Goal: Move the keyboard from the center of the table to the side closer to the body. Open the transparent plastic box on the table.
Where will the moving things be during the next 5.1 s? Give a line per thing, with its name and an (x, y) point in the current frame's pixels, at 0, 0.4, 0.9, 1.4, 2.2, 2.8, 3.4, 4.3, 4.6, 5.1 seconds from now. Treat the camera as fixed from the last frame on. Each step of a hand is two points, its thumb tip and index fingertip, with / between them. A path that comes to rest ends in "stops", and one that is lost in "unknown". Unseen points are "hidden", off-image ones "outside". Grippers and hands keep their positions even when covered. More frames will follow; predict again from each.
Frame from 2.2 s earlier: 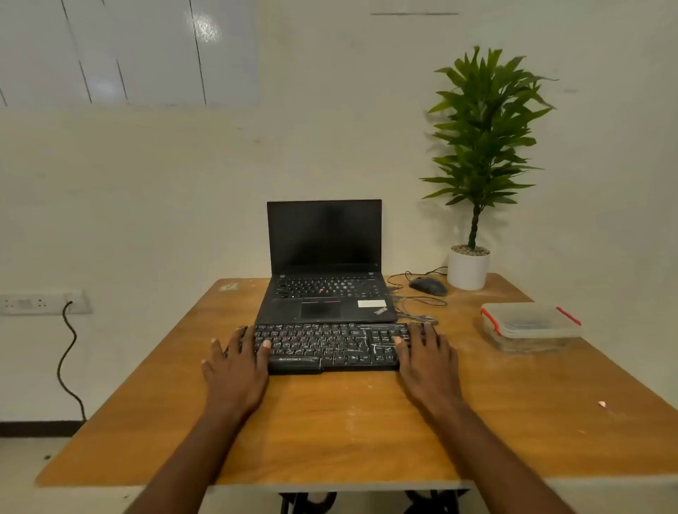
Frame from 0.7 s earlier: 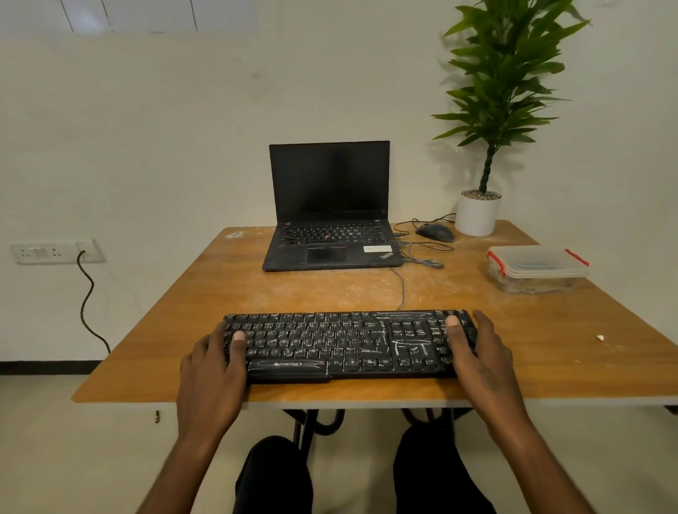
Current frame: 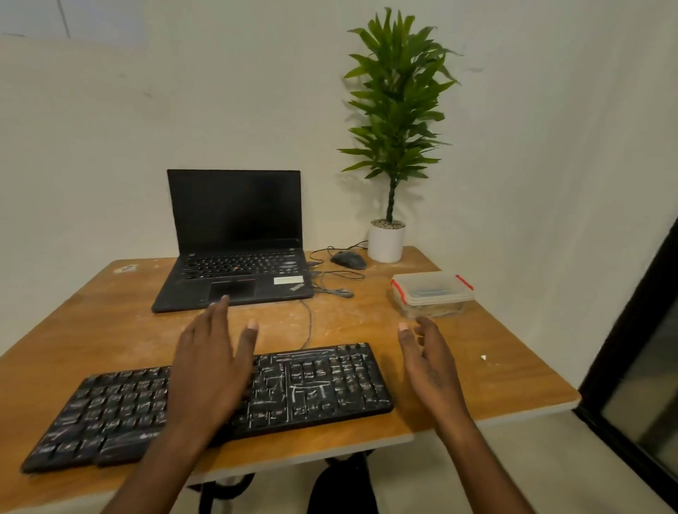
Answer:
clear plastic box with red clips: (431, 299) (431, 299) (431, 298) (449, 324) (467, 349) stops
clear plastic lid: (432, 287) (432, 287) (432, 287) (449, 312) (467, 336) (466, 339) (469, 337) (457, 305) (438, 293) (430, 310)
black cleaning brush: hidden hidden hidden (448, 316) (467, 342) stops
left hand: (251, 323)/(225, 296) (388, 293)/(371, 267) (408, 308)/(405, 286) (419, 329)/(422, 308) (435, 335)/(424, 330) (414, 332)/(416, 326) (412, 332)/(411, 318) (413, 297)/(419, 299) (404, 296)/(404, 308) (399, 312)/(392, 310)
right hand: (403, 322)/(415, 310) (481, 269)/(491, 271) (467, 288)/(467, 284) (488, 314)/(489, 307) (515, 333)/(510, 331) (513, 326)/(513, 338) (530, 325)/(518, 336) (516, 303)/(505, 313) (487, 293)/(480, 293) (468, 305)/(470, 307)

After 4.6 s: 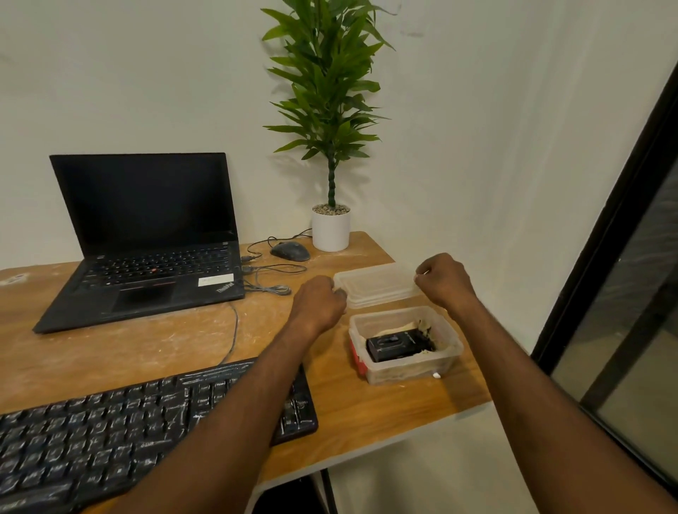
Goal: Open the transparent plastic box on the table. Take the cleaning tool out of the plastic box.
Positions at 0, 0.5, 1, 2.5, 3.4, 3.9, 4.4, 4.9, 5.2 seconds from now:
clear plastic lid: (378, 284) (373, 303) (375, 298) stops
black cleaning brush: (398, 344) (398, 344) (398, 344) (369, 304) (311, 311) (255, 315) (153, 331) outside outside
left hand: (339, 292)/(339, 305) (338, 307)/(332, 305) (342, 287)/(338, 277) (373, 322)/(361, 277) (316, 329)/(306, 281) (266, 334)/(254, 286) (175, 351)/(153, 301) outside outside
right hand: (428, 281)/(422, 281) (411, 294)/(414, 296) (430, 286)/(433, 287) (373, 297)/(389, 279) (304, 313)/(309, 309) (250, 317)/(260, 310) (155, 333)/(167, 325) outside outside

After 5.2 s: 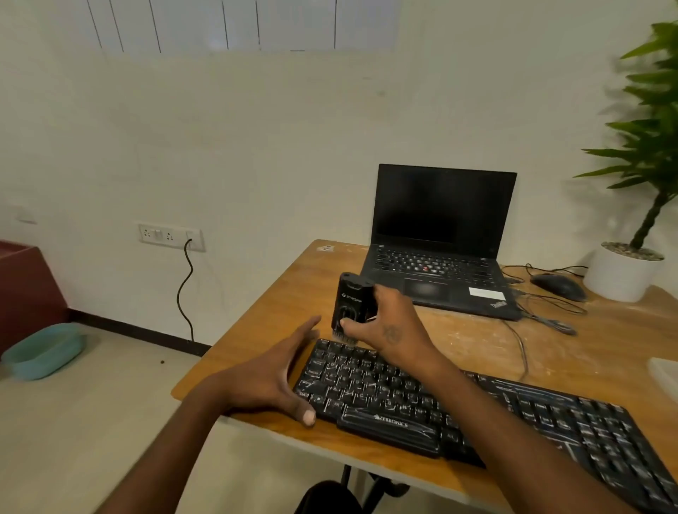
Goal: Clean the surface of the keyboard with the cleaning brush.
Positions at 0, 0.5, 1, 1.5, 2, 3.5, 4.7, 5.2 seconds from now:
black cleaning brush: (353, 305) (344, 320) (331, 317) (372, 320) (356, 324) (369, 334) (336, 341) (316, 347)
left hand: (315, 425)/(323, 316) (319, 424)/(320, 318) (319, 423)/(324, 318) (320, 423)/(320, 320) (318, 422)/(321, 323) (316, 418)/(320, 321) (318, 423)/(325, 325) (317, 416)/(328, 337)
right hand: (341, 321)/(348, 299) (333, 338)/(333, 308) (323, 332)/(323, 300) (362, 340)/(363, 312) (347, 343)/(350, 316) (359, 355)/(359, 323) (326, 360)/(326, 327) (307, 368)/(308, 335)

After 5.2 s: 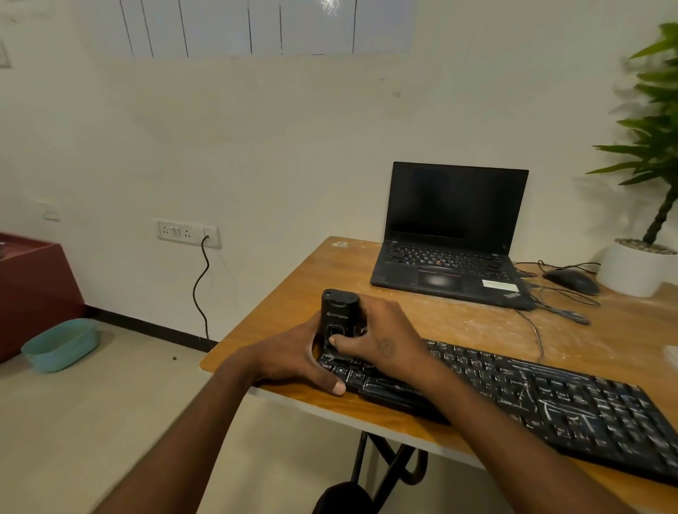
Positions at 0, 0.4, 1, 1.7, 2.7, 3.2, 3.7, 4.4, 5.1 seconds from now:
black cleaning brush: (340, 321) (391, 326) (385, 336) (384, 347) (340, 327) (368, 319) (392, 313) (389, 307) (408, 304)
left hand: (340, 388)/(348, 317) (335, 390)/(341, 305) (336, 391)/(342, 305) (337, 391)/(342, 305) (337, 388)/(348, 322) (337, 392)/(343, 305) stops
right hand: (331, 340)/(332, 310) (380, 348)/(381, 316) (374, 358)/(371, 321) (372, 369)/(370, 328) (331, 345)/(333, 313) (359, 340)/(360, 306) (381, 333)/(381, 302) (381, 327)/(383, 299) (400, 322)/(402, 292)

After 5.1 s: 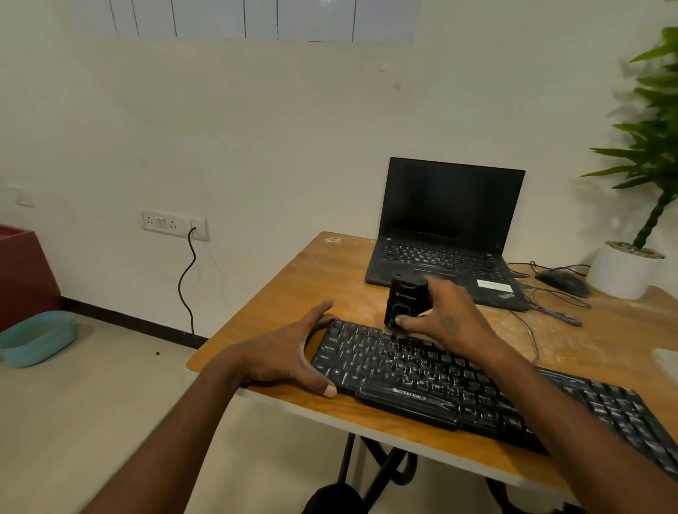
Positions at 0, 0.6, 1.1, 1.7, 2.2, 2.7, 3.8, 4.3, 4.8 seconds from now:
black cleaning brush: (407, 304) (391, 308) (365, 310) (345, 314) (336, 322) (361, 336) (379, 353) (382, 347) (389, 334)
left hand: (330, 393)/(335, 302) (330, 393)/(335, 302) (332, 394)/(338, 304) (334, 394)/(344, 311) (332, 390)/(342, 319) (333, 393)/(342, 308) stops
right hand: (398, 322)/(400, 291) (382, 330)/(384, 300) (356, 329)/(357, 295) (336, 332)/(338, 301) (328, 340)/(330, 305) (351, 357)/(351, 320) (367, 376)/(365, 331) (371, 369)/(371, 331) (379, 355)/(380, 317)

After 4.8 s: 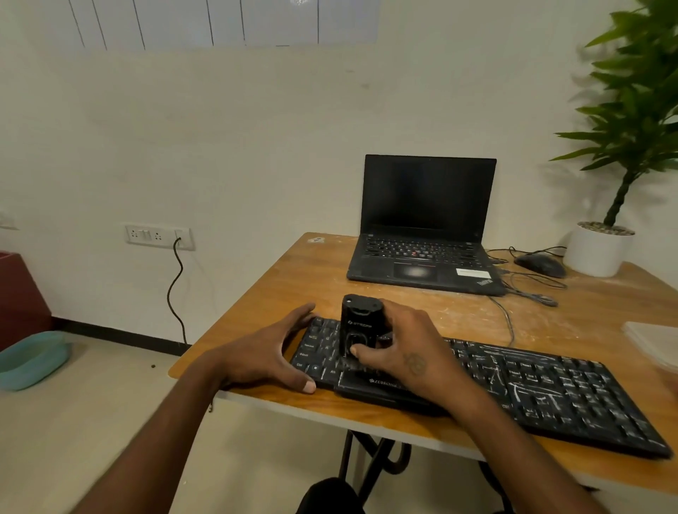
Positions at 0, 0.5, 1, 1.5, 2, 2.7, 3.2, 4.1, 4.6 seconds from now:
black cleaning brush: (361, 327) (355, 318) (372, 317) (401, 313) (404, 309) (408, 304) (373, 302) (445, 311) (454, 316)
right hand: (351, 348)/(352, 312) (346, 336)/(347, 301) (362, 337)/(362, 302) (391, 334)/(391, 299) (393, 329)/(394, 295) (398, 322)/(399, 291) (366, 319)/(366, 290) (436, 327)/(437, 295) (444, 334)/(446, 299)

